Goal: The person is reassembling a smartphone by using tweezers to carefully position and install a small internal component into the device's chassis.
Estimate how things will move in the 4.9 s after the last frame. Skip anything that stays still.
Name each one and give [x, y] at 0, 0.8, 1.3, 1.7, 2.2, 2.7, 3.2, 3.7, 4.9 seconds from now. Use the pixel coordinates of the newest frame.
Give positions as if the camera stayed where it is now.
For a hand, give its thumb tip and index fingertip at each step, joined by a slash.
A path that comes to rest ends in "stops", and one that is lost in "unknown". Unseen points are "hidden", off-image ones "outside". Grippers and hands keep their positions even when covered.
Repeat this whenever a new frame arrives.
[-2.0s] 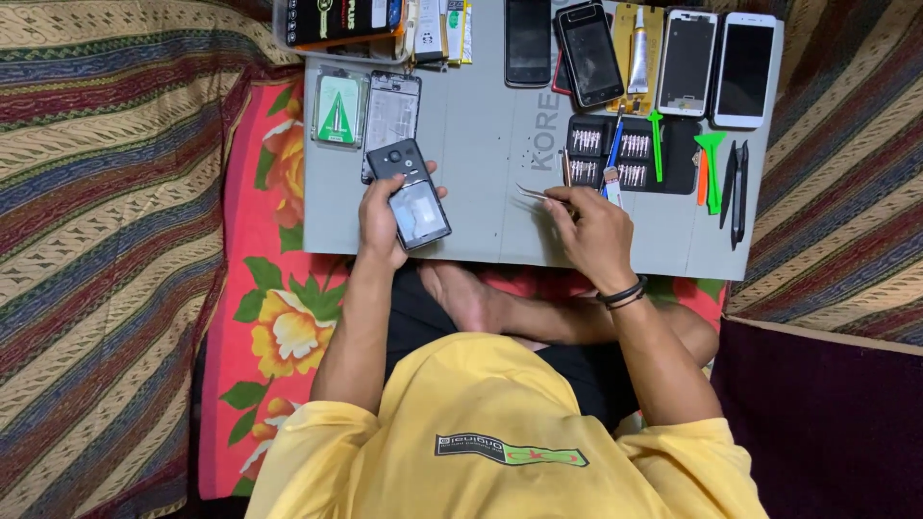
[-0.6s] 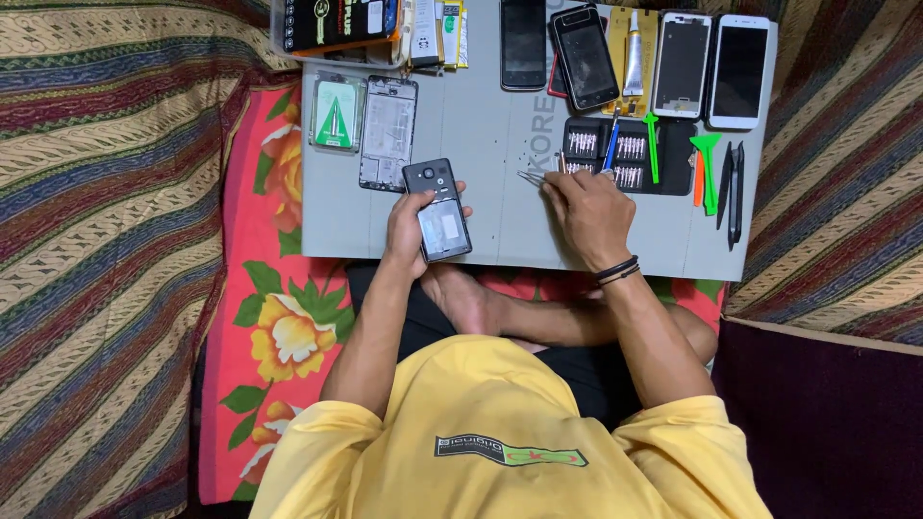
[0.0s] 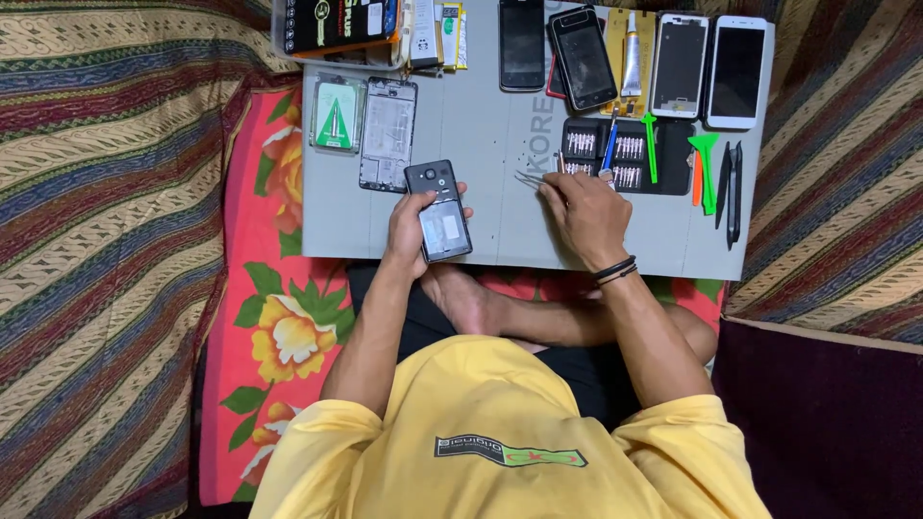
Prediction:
black smartphone with open back: [437, 211] [439, 210] [459, 201] stops
curved silver tweezers: [538, 180] [526, 171] [518, 181] [498, 188] [496, 190] [495, 188] [517, 196] [548, 192] [541, 212]
left hand: [431, 193]/[436, 187] [432, 192]/[438, 186] [460, 182]/[462, 178] [471, 175]/[468, 177] [469, 176]/[464, 179] [469, 174]/[464, 178] [463, 181]/[463, 181] [453, 188]/[460, 180] [452, 187]/[453, 186]
right hand: [545, 185]/[546, 183] [535, 174]/[536, 172] [523, 186]/[519, 181] [510, 193]/[505, 190] [506, 195]/[502, 193] [505, 194]/[501, 192] [519, 199]/[517, 192] [552, 200]/[550, 192] [541, 217]/[545, 215]

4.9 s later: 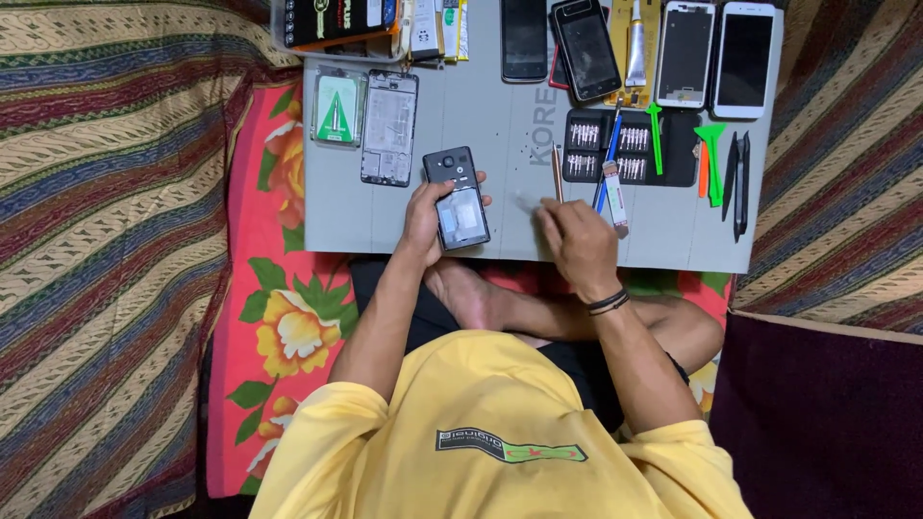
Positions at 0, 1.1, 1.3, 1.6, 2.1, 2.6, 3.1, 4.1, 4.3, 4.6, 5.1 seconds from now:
curved silver tweezers: [541, 205] [537, 179] [538, 178] [510, 194] [507, 199] [507, 198] [506, 199] [527, 187] [545, 178] [556, 158] [560, 152]
copper precision screwdriver: [557, 173] [557, 173] [557, 173] [557, 173] [557, 173] [557, 173] [557, 173] [522, 165] [531, 164] [535, 171] [545, 175]
right hand: [541, 210]/[544, 207] [548, 184]/[546, 181] [543, 182]/[541, 177] [519, 198]/[514, 196] [515, 203]/[511, 200] [514, 203]/[511, 200] [513, 201]/[509, 198] [532, 192]/[530, 188] [550, 184]/[550, 177] [555, 180]/[549, 172] [546, 174]/[554, 179]

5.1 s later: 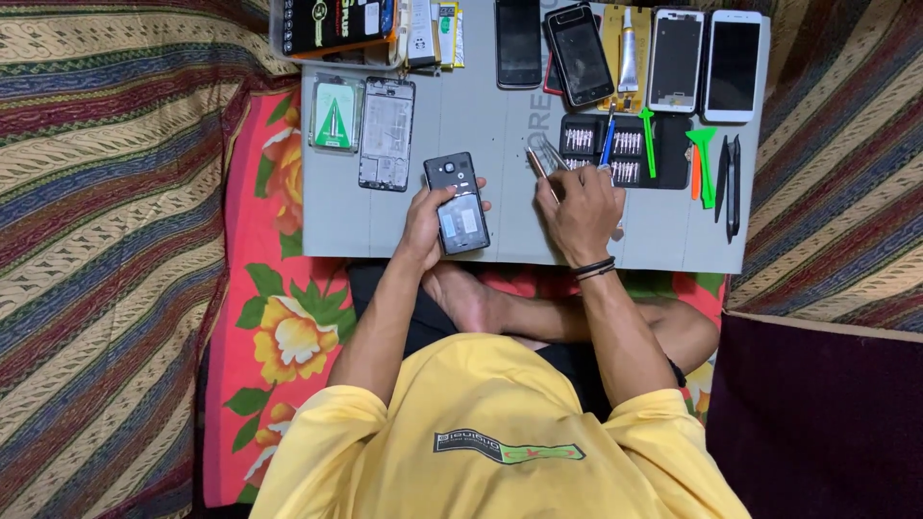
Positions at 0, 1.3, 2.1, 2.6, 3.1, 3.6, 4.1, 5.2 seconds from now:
black smartphone with open back: [457, 203] [461, 191] [462, 182] stops
curved silver tweezers: [557, 157] [570, 157] [553, 173] [561, 166] [587, 157] [618, 145] [557, 209] [542, 219]
copper precision screwdriver: [544, 177] [559, 173] [548, 181] [554, 180] [619, 139] [624, 148] [615, 147] [615, 147]
left hand: [450, 189]/[459, 178] [464, 180]/[438, 155] [526, 165]/[532, 154] [518, 166]/[521, 163] [495, 177]/[499, 176] [498, 177]/[506, 172] [498, 179]/[516, 185] [492, 182]/[507, 212]
right hand: [544, 179]/[552, 183] [565, 182]/[563, 192] [561, 189]/[555, 197] [562, 190]/[559, 198] [615, 155]/[626, 158] [646, 159]/[634, 133] [571, 229]/[571, 212] [558, 230]/[557, 223]

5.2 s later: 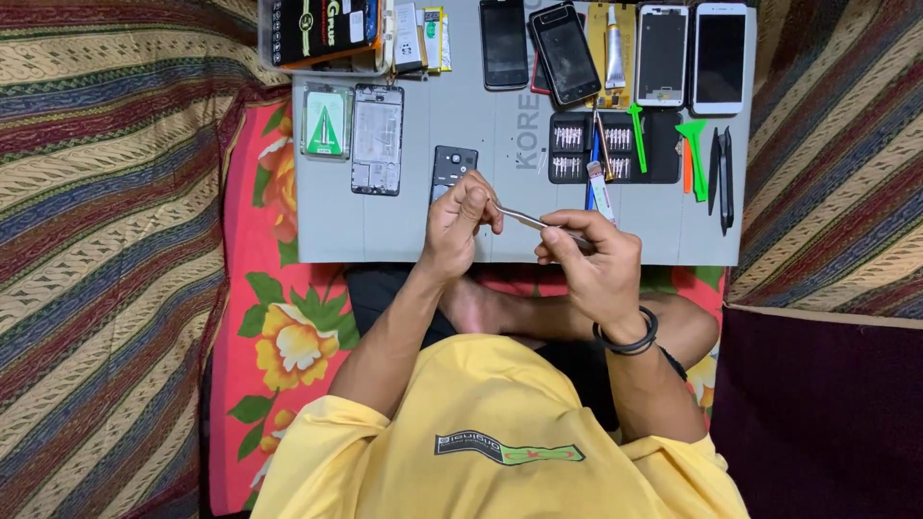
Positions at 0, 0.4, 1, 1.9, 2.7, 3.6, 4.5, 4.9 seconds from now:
curved silver tweezers: [529, 221] [536, 221] [527, 216] [514, 210] [512, 205] [515, 202] [503, 191] [503, 190]
left hand: [479, 185]/[496, 214] [490, 191]/[499, 220] [477, 183]/[496, 203] [466, 172]/[490, 185] [465, 172]/[489, 182] [471, 171]/[495, 174] [453, 197]/[446, 180] [454, 199]/[448, 183]
right hand: [546, 231]/[545, 224] [557, 230]/[551, 222] [544, 220]/[537, 213] [529, 216]/[524, 210] [526, 210]/[522, 205] [533, 209]/[528, 203] [515, 193]/[510, 193] [517, 194]/[511, 194]

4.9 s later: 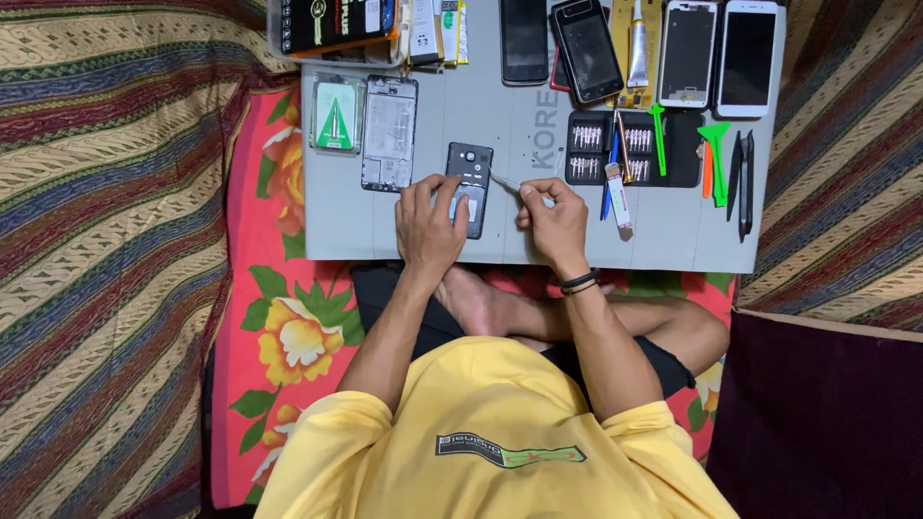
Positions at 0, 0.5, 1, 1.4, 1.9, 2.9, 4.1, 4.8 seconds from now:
curved silver tweezers: [515, 187] [515, 186] [537, 179] stops
right hand: [529, 192]/[523, 192] [528, 190]/[522, 189] [545, 188]/[544, 183] [555, 187]/[555, 180] [549, 181]/[549, 178] [549, 187]/[549, 183] [546, 190]/[545, 187] [555, 183]/[551, 180]

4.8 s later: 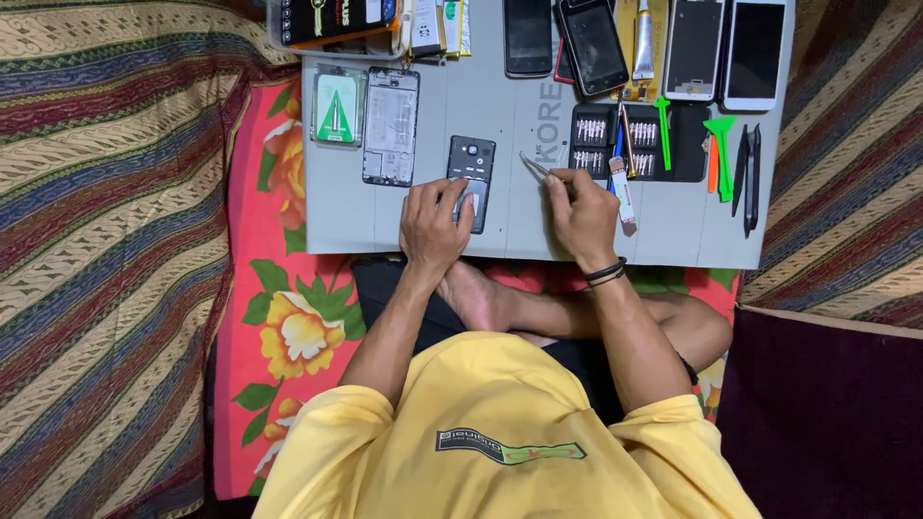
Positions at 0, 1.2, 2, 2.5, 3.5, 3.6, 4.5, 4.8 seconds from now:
curved silver tweezers: [541, 170] [484, 150] [521, 147] [520, 150] [508, 161] [496, 164] [491, 170] [490, 170]
right hand: [557, 180]/[553, 177] [496, 151]/[492, 153] [530, 152]/[527, 149] [527, 160]/[526, 154] [519, 160]/[514, 160] [505, 165]/[502, 165] [494, 169]/[491, 169] [495, 168]/[492, 169]

